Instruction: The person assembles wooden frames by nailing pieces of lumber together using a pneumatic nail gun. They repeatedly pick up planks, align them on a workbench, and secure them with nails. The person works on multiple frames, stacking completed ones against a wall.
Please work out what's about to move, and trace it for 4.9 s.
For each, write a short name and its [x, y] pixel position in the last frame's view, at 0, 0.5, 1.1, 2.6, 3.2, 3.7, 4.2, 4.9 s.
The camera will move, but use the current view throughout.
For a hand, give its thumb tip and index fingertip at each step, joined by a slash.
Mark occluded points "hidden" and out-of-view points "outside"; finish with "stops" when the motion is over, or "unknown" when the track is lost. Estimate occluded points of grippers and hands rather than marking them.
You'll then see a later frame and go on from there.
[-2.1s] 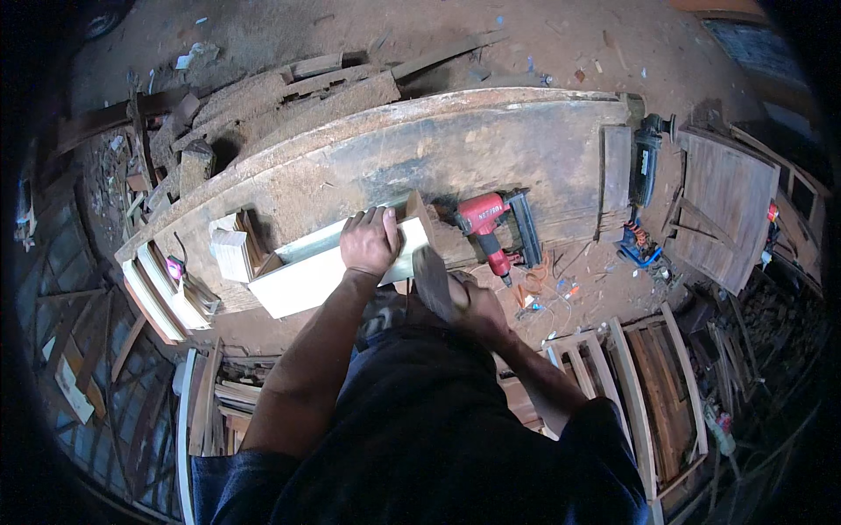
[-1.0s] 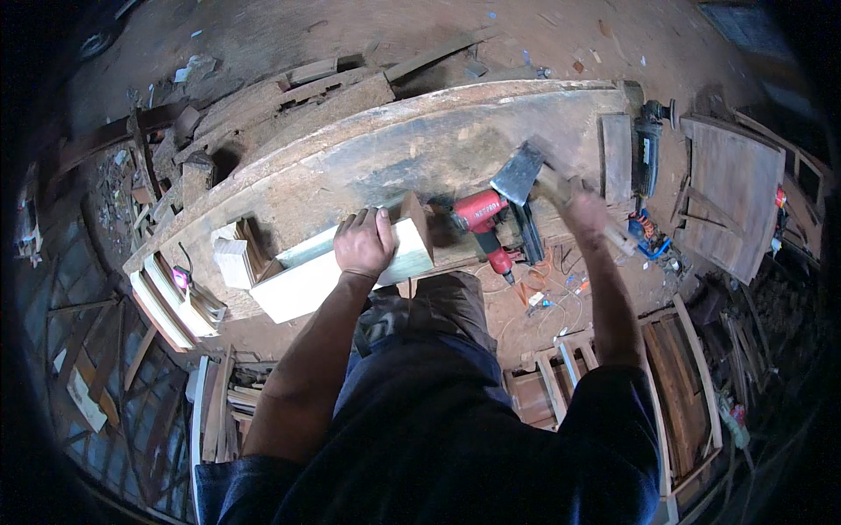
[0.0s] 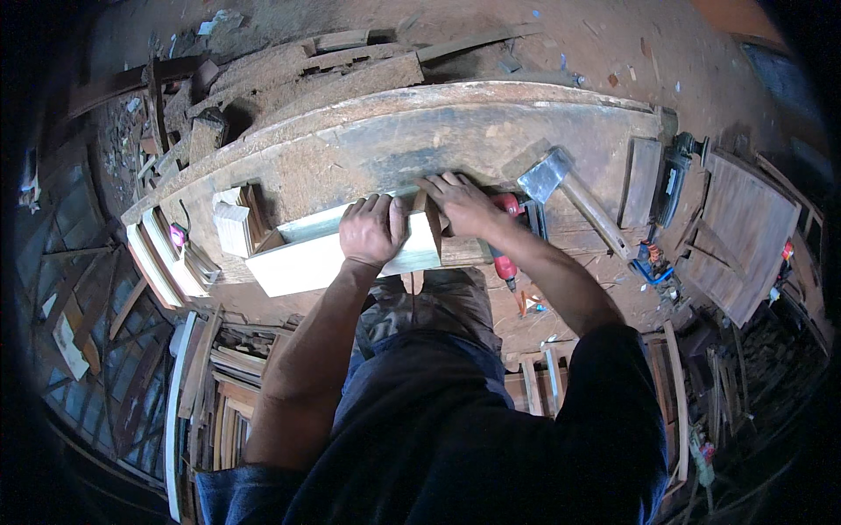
pale wooden box frame: [338, 251] [345, 243] [349, 242] [368, 240] [364, 243] [360, 243] [354, 244] [365, 248]
hatchet with wooden handle: [570, 192] [570, 192] [570, 192] [570, 192] [562, 183] [416, 292] [428, 272] [419, 269]
left hand: [396, 201]/[389, 211] [390, 199]/[383, 207] [395, 203]/[381, 207] [408, 217]/[416, 180] [407, 212]/[416, 181] [410, 211]/[417, 181] [414, 206]/[421, 177] [421, 187]/[423, 183]
right hand: [447, 218]/[419, 178] [426, 224]/[418, 216] [426, 222]/[419, 217] [440, 225]/[440, 218] [572, 199]/[585, 181] [431, 301]/[438, 289] [439, 291]/[445, 284] [428, 293]/[433, 287]

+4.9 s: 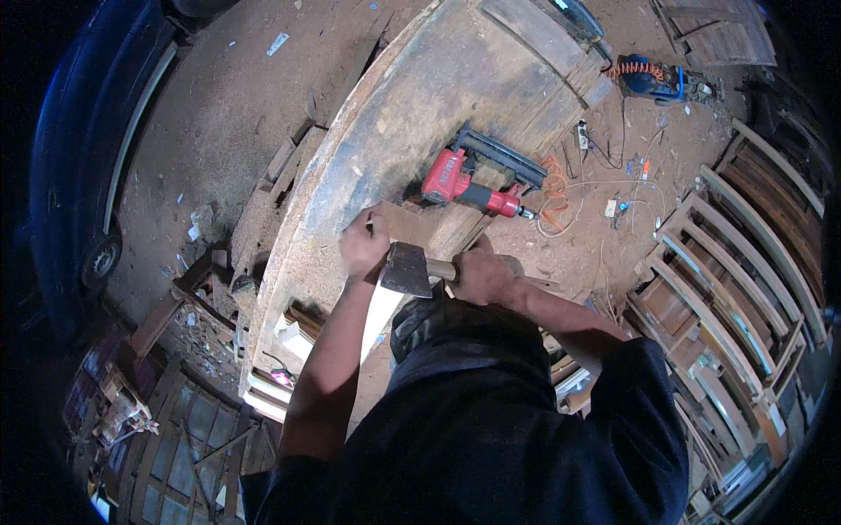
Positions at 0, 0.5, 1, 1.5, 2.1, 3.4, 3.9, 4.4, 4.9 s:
pale wooden box frame: [377, 286] [379, 274] [376, 272] [377, 273] [375, 281] [361, 303] [361, 304] [362, 292] [363, 293]
hatchet with wooden handle: [430, 269] [504, 281] [460, 300] [504, 243] [451, 278] [502, 163] [494, 108] stops
red pneumatic nail gun: [470, 181] [470, 181] [470, 181] [470, 181] [470, 181] [470, 181] [469, 173] [446, 169] [429, 180]
left hand: [375, 211]/[379, 206] [412, 239]/[406, 238] [411, 239]/[404, 236] [400, 233]/[400, 224] [378, 225]/[378, 208] [370, 241]/[371, 239] [365, 244]/[368, 243] stops
right hand: [454, 281]/[460, 272] [489, 253]/[480, 273] [450, 266]/[440, 273] [501, 278]/[509, 256] [471, 285]/[475, 268] [504, 178]/[510, 157] [473, 202]/[480, 159] [454, 176]/[453, 179] [439, 179]/[434, 192]

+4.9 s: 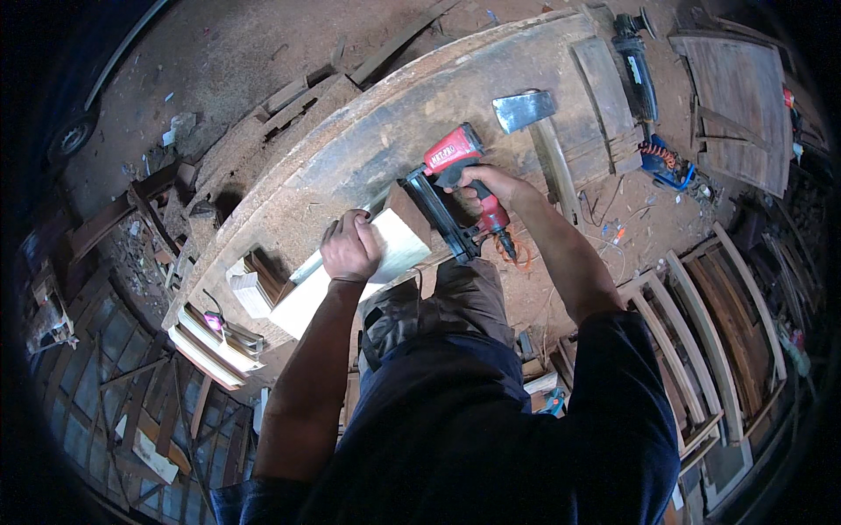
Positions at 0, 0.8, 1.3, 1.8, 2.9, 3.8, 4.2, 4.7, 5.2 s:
red pneumatic nail gun: [453, 180] [459, 183] [463, 190] [468, 194] [477, 228] [456, 235] [459, 244] [467, 262] [471, 252]
left hand: [361, 219]/[364, 216] [358, 219]/[361, 216] [357, 218]/[360, 215] [357, 219]/[360, 215] [364, 215]/[364, 214] [384, 203]/[382, 204] stops
right hand: [462, 183]/[449, 191] [469, 193]/[460, 197] [470, 200]/[464, 205] [473, 205]/[467, 210] [477, 245]/[477, 236] [470, 255]/[473, 253] [467, 262]/[472, 262] [475, 273]/[475, 261] [481, 270]/[480, 262]

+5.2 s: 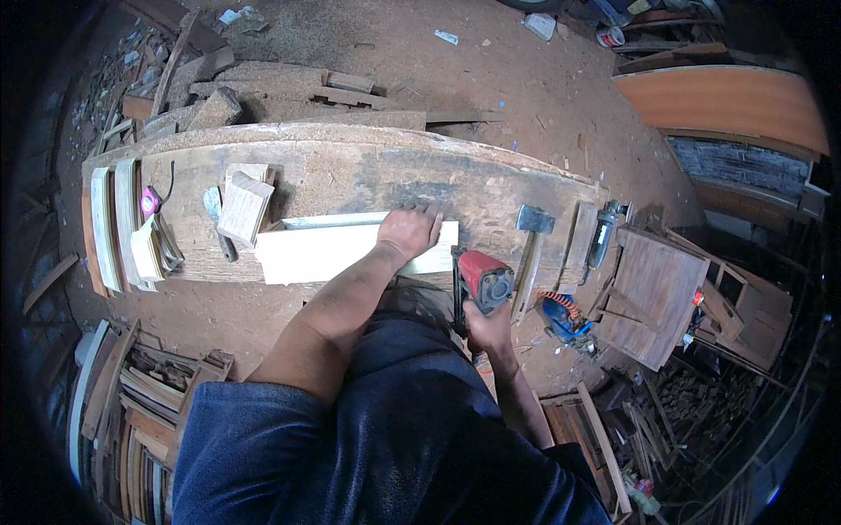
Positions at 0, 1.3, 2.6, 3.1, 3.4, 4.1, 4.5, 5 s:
pale wooden box frame: [357, 248] [360, 243] [380, 257] stops
red pneumatic nail gun: [481, 285] [487, 314] [497, 329] [502, 286] [498, 273] [496, 282] [494, 293] [491, 303]
left hand: [439, 218]/[428, 217] [412, 240]/[387, 215] [380, 278]/[406, 240] [386, 288]/[410, 244] stops
right hand: [471, 303]/[473, 298] [471, 331]/[476, 324] [487, 340]/[489, 336] [491, 300]/[493, 299] [486, 287]/[491, 279] [487, 296]/[487, 296] [485, 305]/[486, 301] [483, 316]/[486, 311]

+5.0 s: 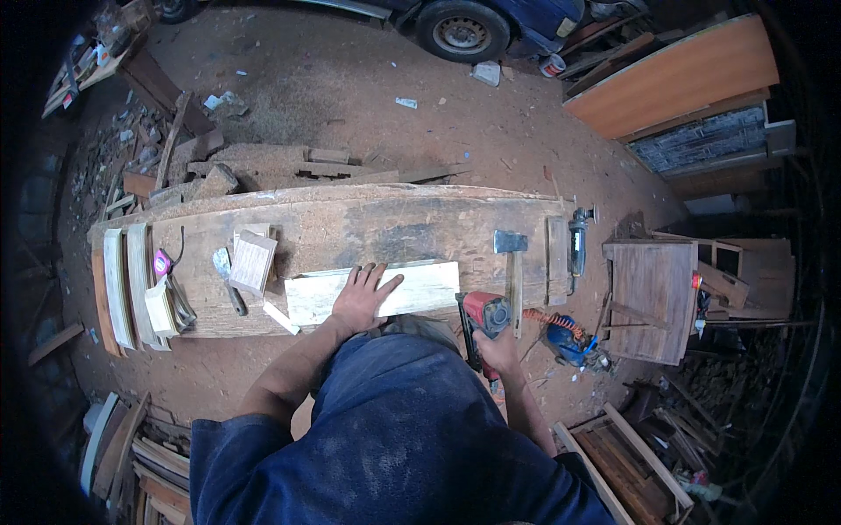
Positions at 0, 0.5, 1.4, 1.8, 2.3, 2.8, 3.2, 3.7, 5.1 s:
pale wooden box frame: [373, 293] [373, 292] [448, 274] [450, 272] [450, 272] [449, 273] [447, 275] [447, 275] [429, 234]
red pneumatic nail gun: [484, 319] [490, 323] [410, 282] [407, 276] [408, 276] [406, 289] [404, 299] [407, 302] [495, 285]
left hand: [389, 319]/[401, 275] [311, 303]/[287, 289] [385, 307]/[366, 272] [381, 305]/[364, 272] [380, 304]/[364, 273] [380, 307]/[363, 273] [381, 306]/[363, 275] [383, 310]/[363, 274] [373, 221]/[382, 219]
right hand: [479, 332]/[481, 327] [480, 342]/[485, 324] [408, 301]/[412, 296] [405, 297]/[409, 291] [406, 297]/[410, 293] [401, 312]/[411, 302] [402, 322]/[413, 310] [407, 328]/[415, 314] [490, 301]/[504, 291]

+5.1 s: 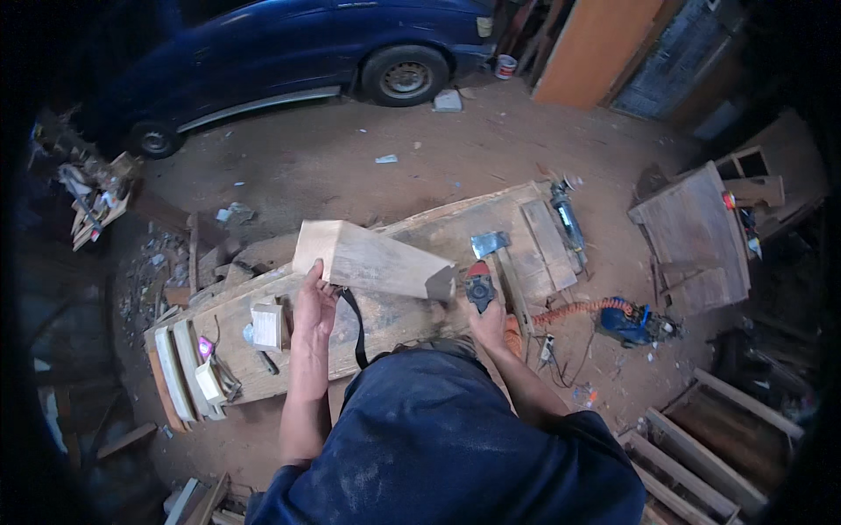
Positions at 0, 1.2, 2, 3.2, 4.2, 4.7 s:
pale wooden box frame: [372, 260] [327, 304] [326, 303] [337, 289] [335, 264] [338, 266]
hatchet with wooden handle: [499, 262] [467, 248] [366, 334] [512, 292] stops
red pneumatic nail gun: [480, 289] [435, 306] [435, 306] [453, 293] [405, 283] [395, 284]
left hand: [318, 263]/[331, 260] [315, 307]/[326, 296] [316, 307]/[330, 300] [352, 323]/[343, 312] [305, 267]/[322, 258] [311, 266]/[321, 257]
right hand: [472, 305]/[487, 291] [468, 283]/[465, 278] [388, 360]/[403, 327] [448, 314]/[462, 283] [403, 318]/[404, 298] [392, 322]/[394, 303]

